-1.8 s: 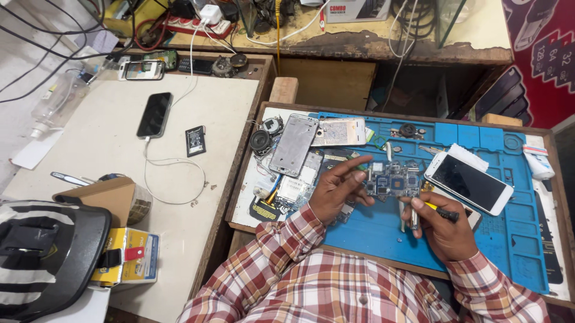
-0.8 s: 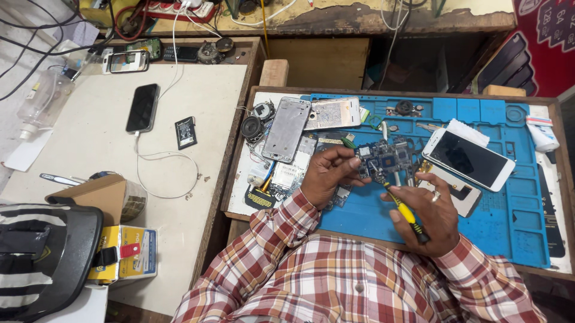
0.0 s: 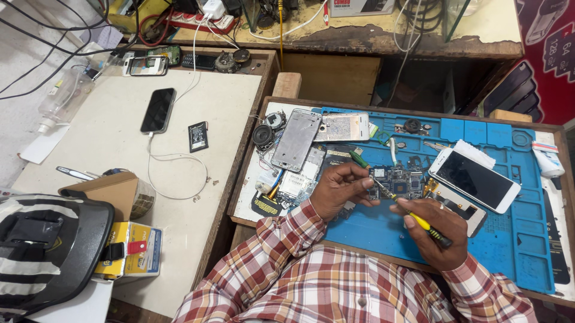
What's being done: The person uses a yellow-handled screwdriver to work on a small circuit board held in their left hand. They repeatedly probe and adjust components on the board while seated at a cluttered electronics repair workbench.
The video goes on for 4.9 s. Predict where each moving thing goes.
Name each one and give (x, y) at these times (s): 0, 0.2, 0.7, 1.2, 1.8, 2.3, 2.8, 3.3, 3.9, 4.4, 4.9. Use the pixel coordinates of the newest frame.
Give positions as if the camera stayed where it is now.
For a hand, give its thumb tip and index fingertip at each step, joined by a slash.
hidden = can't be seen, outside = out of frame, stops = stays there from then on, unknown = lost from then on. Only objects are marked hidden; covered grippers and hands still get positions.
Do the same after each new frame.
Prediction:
yellow and black screwdriver: (415, 218) (417, 220) (420, 218) (420, 220) (413, 227) (405, 231) (402, 231) (402, 231) (401, 232) (402, 230) (418, 220)
right hand: (408, 220)/(402, 201) (408, 222)/(401, 204) (412, 219)/(404, 201) (411, 218)/(404, 200) (405, 227)/(398, 212) (397, 229)/(390, 216) (394, 231)/(387, 216) (394, 231)/(387, 216) (394, 232)/(386, 215) (393, 231)/(387, 216) (409, 221)/(401, 205)

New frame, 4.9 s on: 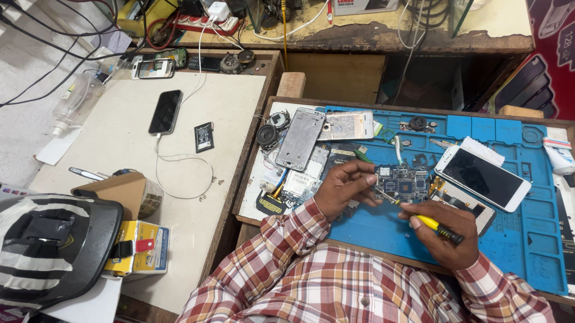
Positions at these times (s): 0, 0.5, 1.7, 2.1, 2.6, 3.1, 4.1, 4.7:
yellow and black screwdriver: (423, 219) (427, 219) (424, 215) (424, 219) (416, 227) (434, 219) (440, 203) (446, 209)
left hand: (371, 179)/(377, 172) (374, 182)/(376, 178) (372, 182)/(373, 179) (373, 181)/(373, 179) (372, 182)/(374, 179) (373, 184)/(372, 182) (367, 178)/(366, 176) (370, 179)/(372, 176)
right hand: (414, 220)/(406, 204) (417, 219)/(409, 204) (416, 216)/(408, 200) (415, 218)/(406, 204) (405, 227)/(395, 218) (424, 217)/(416, 204) (424, 197)/(417, 193) (429, 195)/(413, 203)

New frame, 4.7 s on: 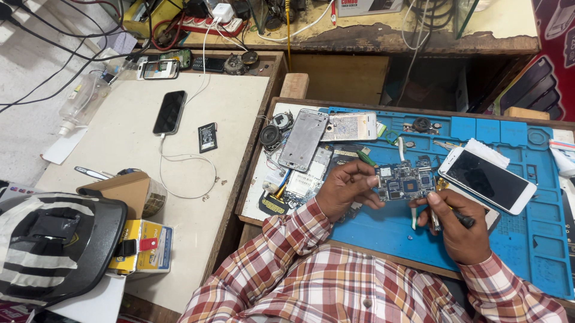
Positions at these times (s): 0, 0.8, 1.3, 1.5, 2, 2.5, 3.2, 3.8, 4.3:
yellow and black screwdriver: (450, 210) (446, 213) (438, 216) (438, 216) (444, 214) (443, 213) (445, 213) (442, 214) (440, 211)
left hand: (373, 180)/(376, 177) (372, 179)/(374, 186) (372, 181)/(369, 190) (374, 183)/(369, 192) (377, 186)/(371, 189) (372, 179)/(374, 184) (368, 177)/(375, 182) (369, 178)/(374, 186) (368, 177)/(375, 168)
right hand: (433, 196)/(417, 204) (426, 200)/(413, 208) (418, 207)/(408, 215) (419, 207)/(410, 216) (423, 203)/(412, 213) (423, 203)/(412, 213) (424, 202)/(413, 213) (420, 204)/(411, 214) (420, 199)/(410, 209)

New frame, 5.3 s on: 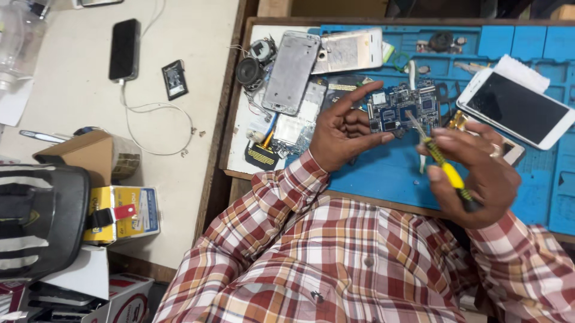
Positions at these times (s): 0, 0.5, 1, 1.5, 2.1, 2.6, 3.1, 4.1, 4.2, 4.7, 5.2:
small blue circuit board: (403, 108) (409, 110) (404, 110) (393, 101) (391, 100) (386, 92) (383, 87) (381, 85) (380, 85) (387, 93) (397, 101)
yellow and black screwdriver: (446, 166) (427, 157) (434, 158) (448, 144) (446, 147) (452, 143) (449, 148) (461, 137) (452, 143) (435, 152) (420, 158)
left hand: (385, 140)/(378, 84) (388, 143)/(387, 85) (386, 144)/(383, 88) (379, 134)/(372, 78) (379, 132)/(373, 79) (375, 125)/(362, 72) (374, 120)/(359, 69) (373, 117)/(356, 66) (372, 118)/(355, 66) (376, 121)/(363, 68) (380, 132)/(375, 77)
right hand: (438, 164)/(447, 142) (415, 161)/(417, 142) (421, 155)/(422, 140) (431, 142)/(433, 127) (432, 143)/(432, 130) (437, 142)/(439, 126) (434, 145)/(436, 132) (443, 136)/(446, 119) (437, 142)/(439, 127) (423, 151)/(424, 137) (410, 157)/(412, 143)

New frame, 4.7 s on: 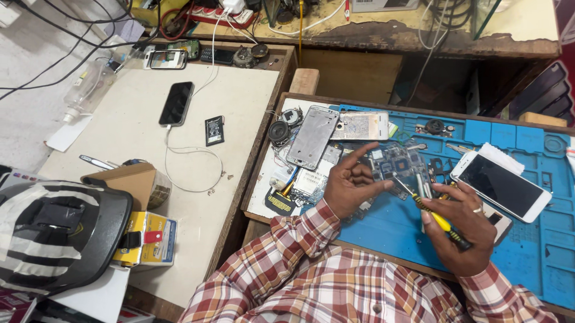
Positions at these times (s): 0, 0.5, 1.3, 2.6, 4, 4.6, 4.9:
small blue circuit board: (396, 163) (405, 170) (404, 172) (398, 169) stops
yellow and black screwdriver: (437, 216) (425, 220) (447, 212) (452, 208) (462, 209) (480, 196) (475, 201)
left hand: (387, 185)/(377, 142) (390, 195)/(386, 150) (390, 197)/(387, 152) (389, 194)/(383, 151) (387, 191)/(379, 149) (392, 193)/(385, 149) (388, 191)/(380, 148)
right hand: (427, 214)/(427, 202) (416, 219)/(417, 206) (433, 211)/(437, 198) (443, 206)/(444, 194) (451, 206)/(456, 193) (467, 192)/(469, 180) (465, 200)/(465, 185)

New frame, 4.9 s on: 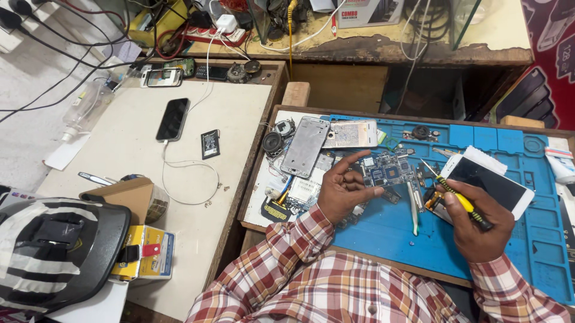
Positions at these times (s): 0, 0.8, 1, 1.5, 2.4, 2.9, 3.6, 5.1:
small blue circuit board: (387, 169) (395, 173) (394, 175) (394, 176) (392, 173) (389, 170) (387, 169) (370, 153)
yellow and black screwdriver: (460, 198) (412, 210) (409, 211) (418, 211) (466, 196) (446, 200) (449, 200) (448, 216)
left hand: (378, 192)/(369, 151) (384, 200)/(378, 156) (384, 199)/(379, 155) (381, 200)/(377, 157) (383, 196)/(373, 155) (381, 193)/(374, 152) (379, 192)/(372, 151) (367, 174)/(351, 141)
right hand: (451, 198)/(450, 183) (402, 209)/(402, 196) (402, 210)/(399, 196) (408, 211)/(406, 197) (455, 192)/(455, 184) (436, 196)/(437, 184) (437, 198)/(438, 184) (436, 209)/(436, 201)

